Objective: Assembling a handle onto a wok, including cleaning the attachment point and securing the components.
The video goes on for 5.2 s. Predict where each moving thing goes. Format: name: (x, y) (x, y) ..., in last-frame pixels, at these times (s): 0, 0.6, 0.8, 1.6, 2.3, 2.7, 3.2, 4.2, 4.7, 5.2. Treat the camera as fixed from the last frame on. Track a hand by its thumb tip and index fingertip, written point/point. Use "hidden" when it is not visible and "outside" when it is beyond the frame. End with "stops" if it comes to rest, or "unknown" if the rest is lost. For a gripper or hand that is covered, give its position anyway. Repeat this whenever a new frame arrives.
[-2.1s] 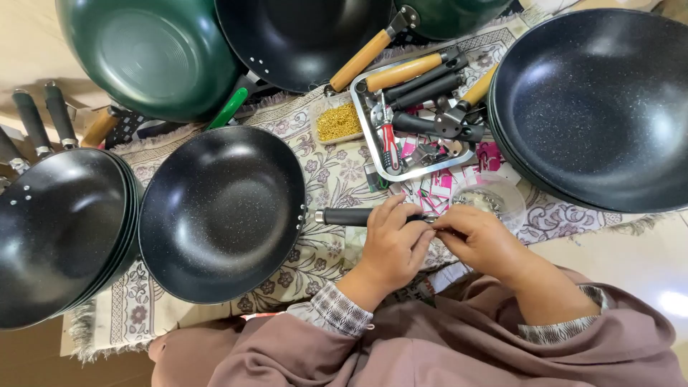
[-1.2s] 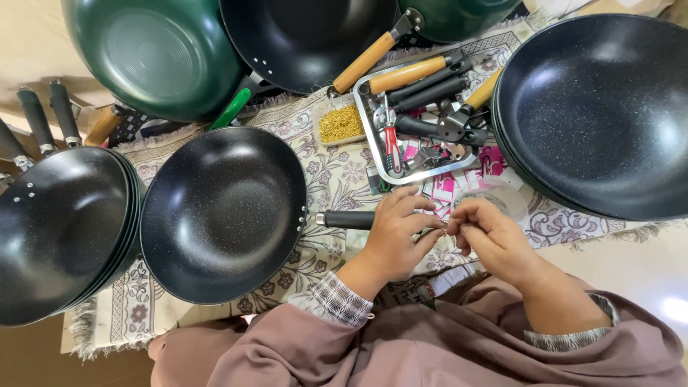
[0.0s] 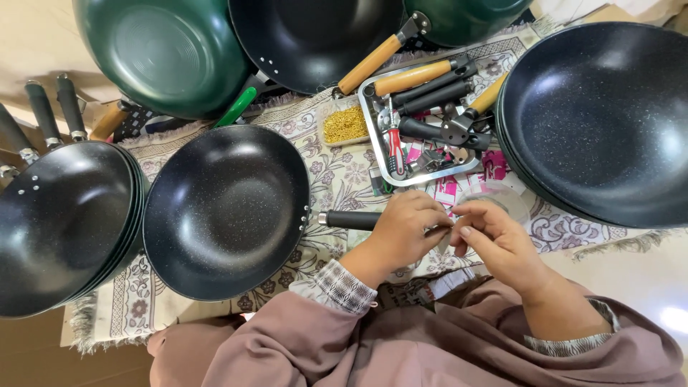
left hand: (449, 225)/(448, 225) (447, 232)/(450, 223) (448, 229)/(449, 226) (447, 229)/(447, 226) (434, 228)/(435, 229) (435, 230)/(433, 230) (436, 227)/(435, 227) (439, 222)/(438, 224) (434, 220)/(436, 220) (437, 217)/(436, 219)
right hand: (464, 231)/(452, 209) (466, 230)/(453, 217) (471, 225)/(462, 214) (453, 237)/(454, 231) (460, 237)/(453, 231) (451, 242)/(445, 237) (453, 233)/(444, 228) (445, 222)/(444, 215) stops

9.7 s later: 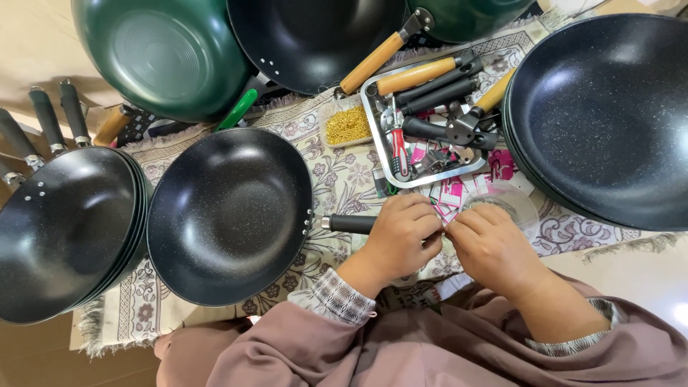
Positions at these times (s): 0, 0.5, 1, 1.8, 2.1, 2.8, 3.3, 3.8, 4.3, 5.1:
off-white cleaning rag: (359, 243) (359, 243) (359, 243) (359, 243) (359, 243) (359, 243) (359, 243) (359, 243) (359, 243) (340, 255)
left hand: (439, 229)/(437, 231) (440, 233)/(438, 232) (435, 238)/(433, 240) (436, 275)/(439, 263) (435, 278)/(439, 263) (399, 285)/(403, 276) (321, 273)/(319, 267) (321, 264)/(317, 253) (320, 267)/(319, 244) (303, 280)/(303, 253)
right hand: (455, 229)/(455, 230) (455, 238)/(452, 236) (452, 254)/(456, 253) (466, 238)/(460, 230) (465, 238)/(459, 229) (436, 243)/(431, 237) (379, 270)/(378, 267) (404, 237)/(393, 221) (376, 254)/(370, 246) (391, 263)/(368, 242)

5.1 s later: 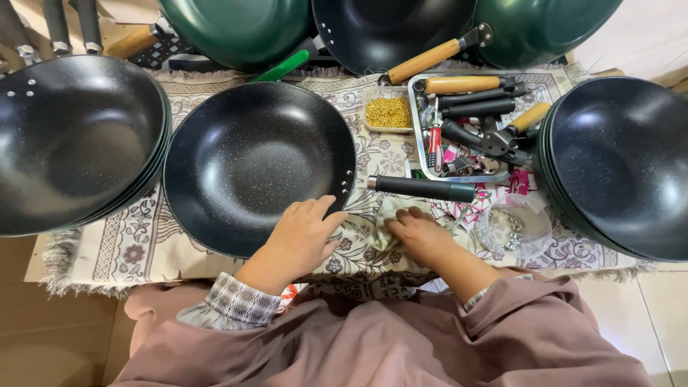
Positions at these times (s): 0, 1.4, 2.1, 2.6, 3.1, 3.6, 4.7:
black speckled wok with dark handle: (260, 170) (260, 170) (259, 173) (261, 170) (275, 175) stops
off-white cleaning rag: (400, 219) (398, 174) (411, 172) (440, 186) (404, 179) (450, 180) (455, 177)
left hand: (335, 243)/(342, 216) (325, 226)/(340, 199) (325, 226)/(340, 202) (325, 229)/(342, 206) (338, 234)/(356, 207) stops
right hand: (405, 249)/(388, 224) (402, 181)/(404, 171) (387, 172)/(391, 173) (446, 202)/(446, 178) (406, 193)/(404, 179) (450, 193)/(455, 173) (439, 190)/(441, 173)

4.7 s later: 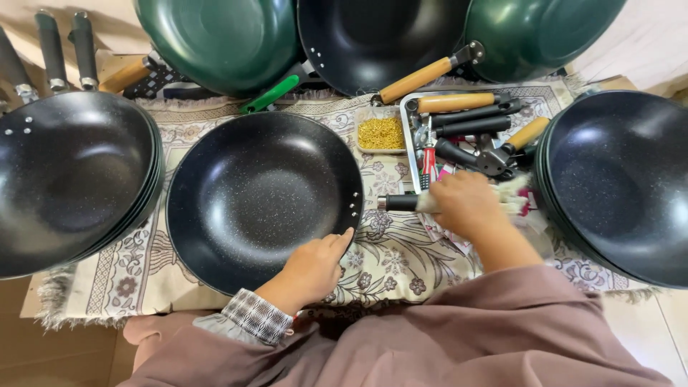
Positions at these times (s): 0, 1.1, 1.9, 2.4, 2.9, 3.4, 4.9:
black speckled wok with dark handle: (265, 203) (270, 204) (274, 205) (274, 205) (273, 205) (269, 206) (278, 212)
off-white cleaning rag: (451, 201) (466, 200) (454, 206) (418, 203) (460, 205) (431, 197) (379, 257)
left hand: (335, 262)/(350, 234) (338, 263)/(353, 234) (341, 266)/(357, 236) (341, 266)/(357, 236) (344, 266)/(358, 234) (341, 262)/(356, 232) (216, 256)/(190, 210)
right hand: (436, 214)/(438, 197) (425, 213)/(427, 200) (452, 219)/(455, 196) (399, 209)/(400, 201) (462, 220)/(464, 200) (403, 204)/(406, 200) (389, 260)/(369, 239)

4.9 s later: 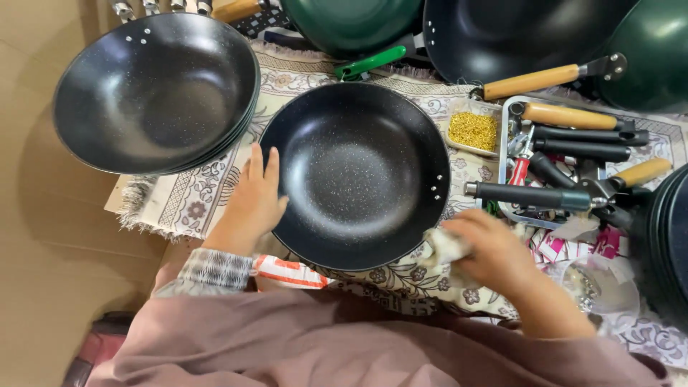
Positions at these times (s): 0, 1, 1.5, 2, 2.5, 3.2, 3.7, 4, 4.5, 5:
black speckled wok with dark handle: (353, 176) (356, 198) (359, 211) (361, 217) (379, 243) (414, 271) (439, 268) (442, 268) (427, 244) (381, 204)
off-white cleaning rag: (445, 248) (426, 275) (441, 278) (450, 276) (490, 273) (525, 265) (549, 305) (546, 312) (535, 272) (446, 183)
left hand: (285, 201)/(274, 151) (292, 175)/(277, 140) (286, 181)/(274, 150) (281, 181)/(269, 161) (297, 195)/(299, 175) (318, 221)/(316, 209) (344, 195)/(344, 172) (366, 164)/(362, 156) (361, 165)/(371, 146) (315, 155)/(314, 128)
right hand: (454, 255)/(441, 228) (440, 269)/(426, 264) (456, 273)/(443, 266) (466, 271)/(448, 265) (494, 276)/(477, 245) (518, 280)/(537, 246) (536, 304)/(560, 304) (533, 306)/(554, 310) (537, 269)/(549, 268) (461, 181)/(466, 151)

